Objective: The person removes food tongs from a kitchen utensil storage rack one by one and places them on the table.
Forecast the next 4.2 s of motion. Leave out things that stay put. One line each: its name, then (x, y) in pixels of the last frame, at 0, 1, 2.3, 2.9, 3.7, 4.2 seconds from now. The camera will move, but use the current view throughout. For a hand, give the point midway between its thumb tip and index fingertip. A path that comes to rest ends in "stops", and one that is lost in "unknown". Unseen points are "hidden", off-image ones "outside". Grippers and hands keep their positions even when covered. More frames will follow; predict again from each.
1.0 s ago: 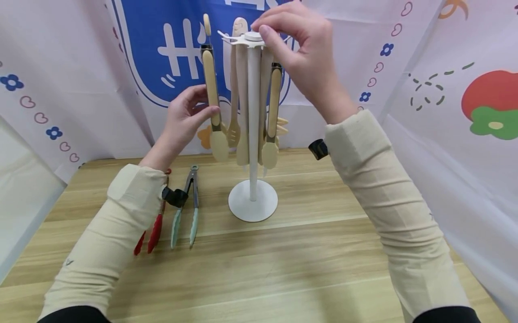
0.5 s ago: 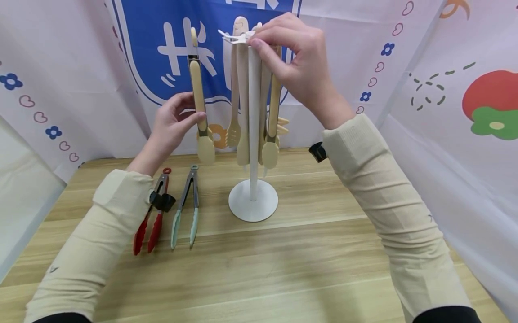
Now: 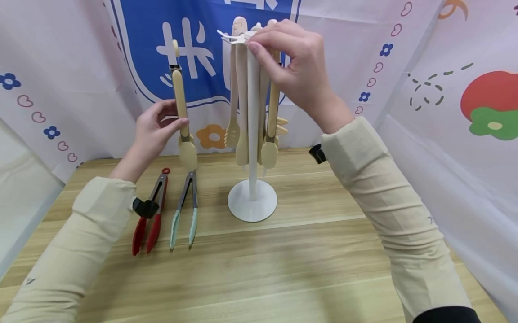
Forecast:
cream and steel tongs: (181, 111) (152, 127) (114, 148) (108, 169) (109, 192) (112, 202)
left hand: (179, 112) (150, 125) (110, 141) (105, 161) (108, 186) (112, 197)

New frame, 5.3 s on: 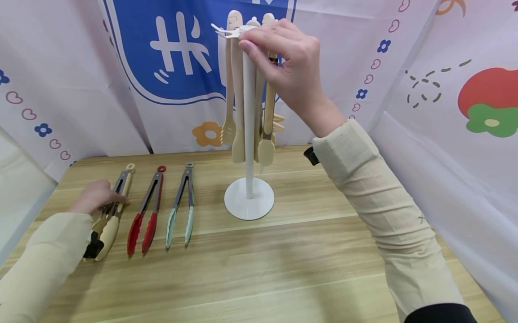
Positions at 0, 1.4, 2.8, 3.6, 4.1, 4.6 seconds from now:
cream and steel tongs: (116, 207) hidden (113, 221) hidden hidden hidden
right hand: (236, 43) (235, 42) (236, 41) (235, 42) (235, 42) (255, 39)

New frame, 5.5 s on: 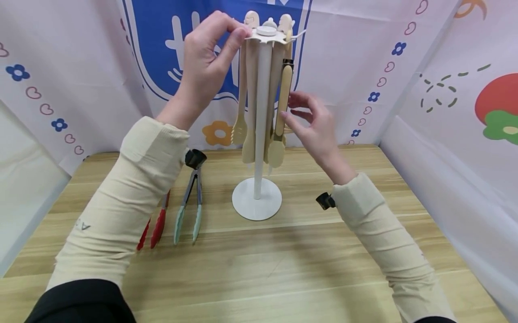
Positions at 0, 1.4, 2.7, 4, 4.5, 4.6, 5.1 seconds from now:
cream and steel tongs: hidden (285, 102) (293, 104) (313, 114) (325, 122) (327, 124) (333, 136)

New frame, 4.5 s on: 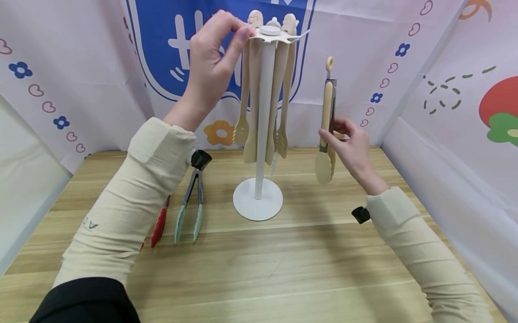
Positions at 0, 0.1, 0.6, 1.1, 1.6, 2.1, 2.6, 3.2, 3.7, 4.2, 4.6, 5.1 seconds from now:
cream and steel tongs: (328, 123) (330, 125) (335, 136) (338, 149) (335, 163) (330, 175) (327, 181) (325, 185) (323, 188) (322, 190) (321, 190) (319, 193)
right hand: (317, 126) (319, 129) (327, 138) (329, 146) (324, 158) (320, 169) (316, 178) (315, 183) (312, 187) (311, 189) (311, 186) (296, 148)

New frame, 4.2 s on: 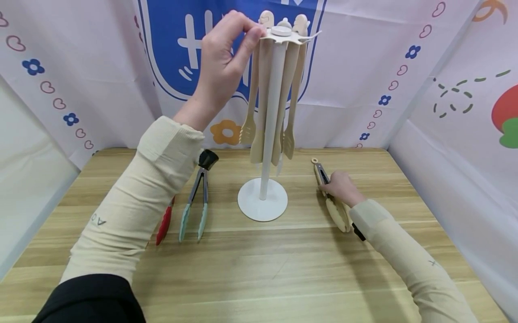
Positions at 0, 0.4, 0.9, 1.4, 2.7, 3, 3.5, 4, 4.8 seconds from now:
beige serrated plastic tongs: (289, 91) (289, 91) (289, 91) (289, 91) (289, 91) (289, 90) (290, 91) (292, 93) (302, 90)
right hand: (317, 190) (316, 188) (302, 149) (298, 124) (280, 99) (280, 103) (279, 108) (280, 109) (291, 104)

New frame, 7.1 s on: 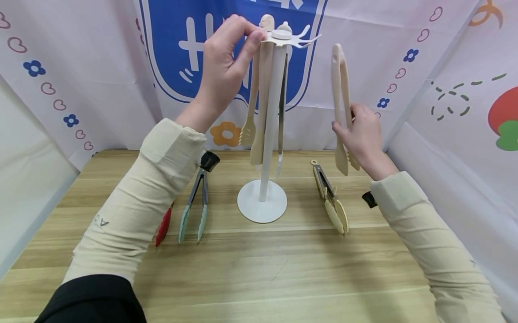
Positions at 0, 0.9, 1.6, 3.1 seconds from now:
beige serrated plastic tongs: (343, 110) (355, 131) (361, 150) (363, 182)
right hand: (333, 116) (345, 136) (352, 153) (351, 180)

